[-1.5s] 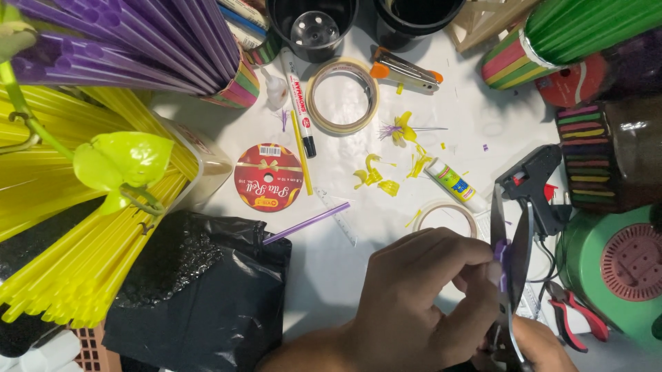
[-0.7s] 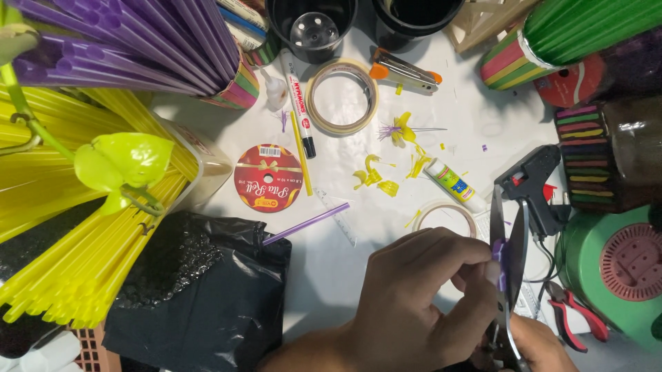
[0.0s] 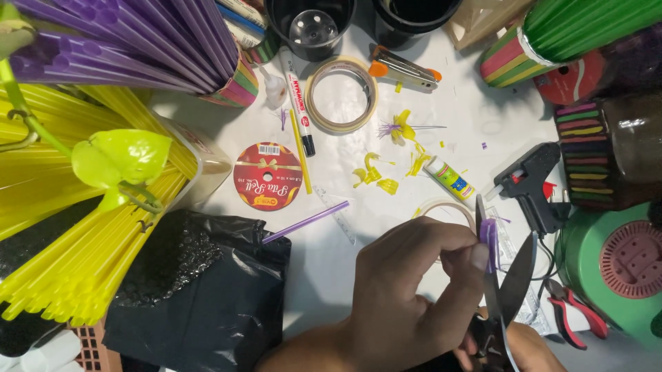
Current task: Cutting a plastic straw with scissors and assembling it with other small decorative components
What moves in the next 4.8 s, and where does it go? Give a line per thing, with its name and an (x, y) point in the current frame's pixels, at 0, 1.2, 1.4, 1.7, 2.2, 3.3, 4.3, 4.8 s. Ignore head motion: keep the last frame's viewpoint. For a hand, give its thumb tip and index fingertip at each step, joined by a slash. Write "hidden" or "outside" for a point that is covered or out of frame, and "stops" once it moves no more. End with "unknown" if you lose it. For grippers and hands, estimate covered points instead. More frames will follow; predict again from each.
black-handled scissors: (495, 319) (503, 306) (498, 309) (492, 315) (498, 310) (499, 298) (615, 279) (493, 291)
short purple straw piece: (488, 244) (506, 241) (497, 241) (494, 238) (502, 239) (484, 231) (505, 250) (477, 226)
left hand: (478, 251)/(473, 254) (492, 256)/(489, 254) (484, 255)/(485, 250) (478, 249)/(475, 248) (489, 257)/(485, 256) (472, 244)/(471, 254) (490, 268)/(487, 263) (457, 244)/(453, 243)
right hand: (456, 348)/(472, 356) (467, 348)/(466, 346) (462, 346)/(469, 353) (464, 353)/(467, 363) (471, 347)/(474, 354) (474, 336)/(472, 333) (506, 265)/(509, 286) (482, 352)/(471, 290)

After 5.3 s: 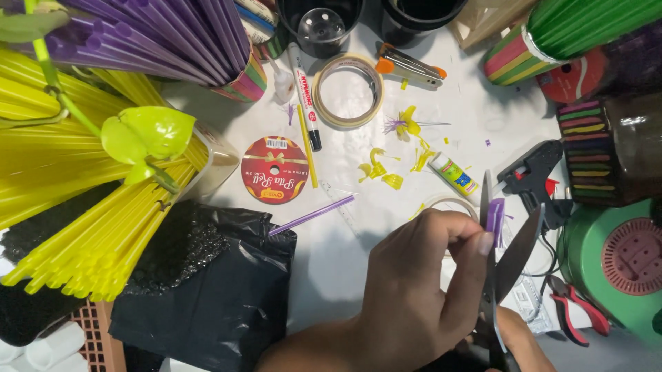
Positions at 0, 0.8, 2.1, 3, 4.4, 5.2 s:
short purple straw piece: (494, 222) (509, 230) (503, 232) (495, 237) (497, 235) (503, 234)
left hand: (479, 241)/(472, 239) (494, 248)/(487, 248) (488, 253)/(491, 245) (486, 258)/(481, 258) (484, 252)/(482, 256) (491, 250)/(487, 254)
right hand: (496, 355)/(467, 304) (500, 348)/(473, 312) (499, 352)/(467, 312) (493, 348)/(468, 339) (502, 364)/(468, 347) (508, 363)/(464, 332)

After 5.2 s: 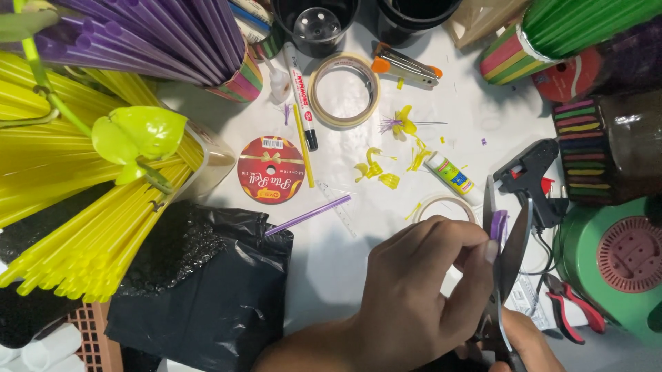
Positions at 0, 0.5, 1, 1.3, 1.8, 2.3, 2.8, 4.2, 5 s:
short purple straw piece: (498, 231) (496, 229) (490, 229) (487, 231) (486, 231) (491, 228) (498, 228) (490, 229) (482, 240)
left hand: (485, 248)/(482, 252) (485, 247)/(479, 255) (482, 250)/(477, 254) (481, 251)/(475, 258) (481, 250)/(473, 257) (477, 245)/(476, 251) (484, 247)/(481, 255) (476, 248)/(476, 253) (468, 240)/(464, 243)
right hand: (504, 361)/(461, 330) (495, 359)/(446, 321) (492, 358)/(450, 338) (492, 354)/(460, 342) (491, 355)/(463, 343) (501, 366)/(467, 341) (501, 365)/(453, 335) (494, 357)/(467, 348) (493, 360)/(473, 346)

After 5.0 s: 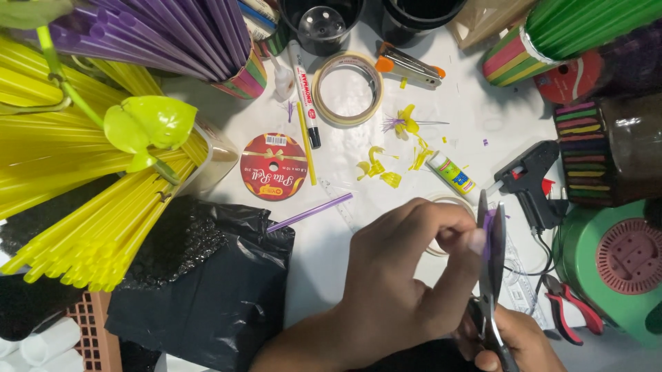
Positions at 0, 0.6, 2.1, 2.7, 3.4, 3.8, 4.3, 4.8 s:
black-handled scissors: (488, 305) (491, 305) (487, 307) (490, 310) (488, 309) (630, 261) (616, 252) (598, 249)
left hand: (472, 234)/(468, 237) (478, 238)/(469, 243) (473, 238)/(465, 246) (468, 232)/(463, 238) (466, 230)/(462, 230) (477, 237)/(475, 232) (497, 241)/(485, 213) (461, 210)/(463, 204)
right hand: (493, 356)/(472, 344) (498, 361)/(468, 342) (494, 361)/(474, 344) (495, 368)/(469, 346) (503, 370)/(466, 342) (519, 285)/(550, 251) (481, 232)/(541, 249) (468, 246)/(536, 246)

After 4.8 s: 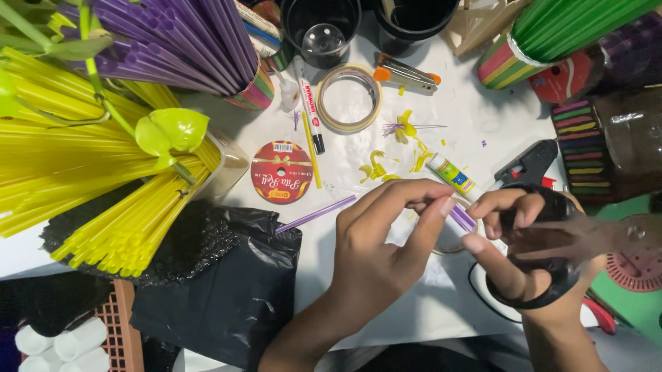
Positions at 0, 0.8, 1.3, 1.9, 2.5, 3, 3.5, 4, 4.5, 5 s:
black-handled scissors: (584, 240) (592, 237) (507, 273) (491, 297) (493, 289) (492, 289) (490, 287) (490, 288) (492, 292) (491, 294)
short purple straw piece: (461, 217) (475, 214) (456, 210) (475, 216) (481, 223) stops
left hand: (444, 202)/(446, 197) (467, 220)/(465, 219) (449, 214)/(439, 225) (465, 222)/(459, 229) (472, 229)/(464, 235) (470, 231)/(463, 234) stops
right hand: (462, 241)/(526, 239) (487, 225)/(526, 232) (508, 343)/(476, 310) (479, 333)/(470, 329) (497, 352)/(462, 336) (494, 351)/(468, 334) (489, 342)/(469, 334) (495, 341)/(473, 333) stops

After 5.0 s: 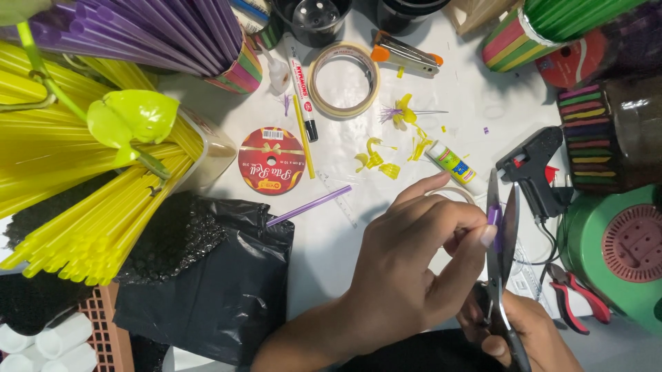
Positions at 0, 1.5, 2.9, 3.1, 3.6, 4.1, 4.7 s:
short purple straw piece: (495, 224) (505, 234) (497, 222) (496, 221) (493, 220) stops
left hand: (480, 231)/(477, 239) (496, 240)/(489, 247) (482, 229)/(479, 236) (483, 227)/(478, 237) (481, 230)/(476, 239) stops
right hand: (499, 340)/(476, 326) (503, 341)/(480, 323) (511, 357)/(470, 330) (506, 356)/(475, 334) (501, 343)/(482, 331) stops

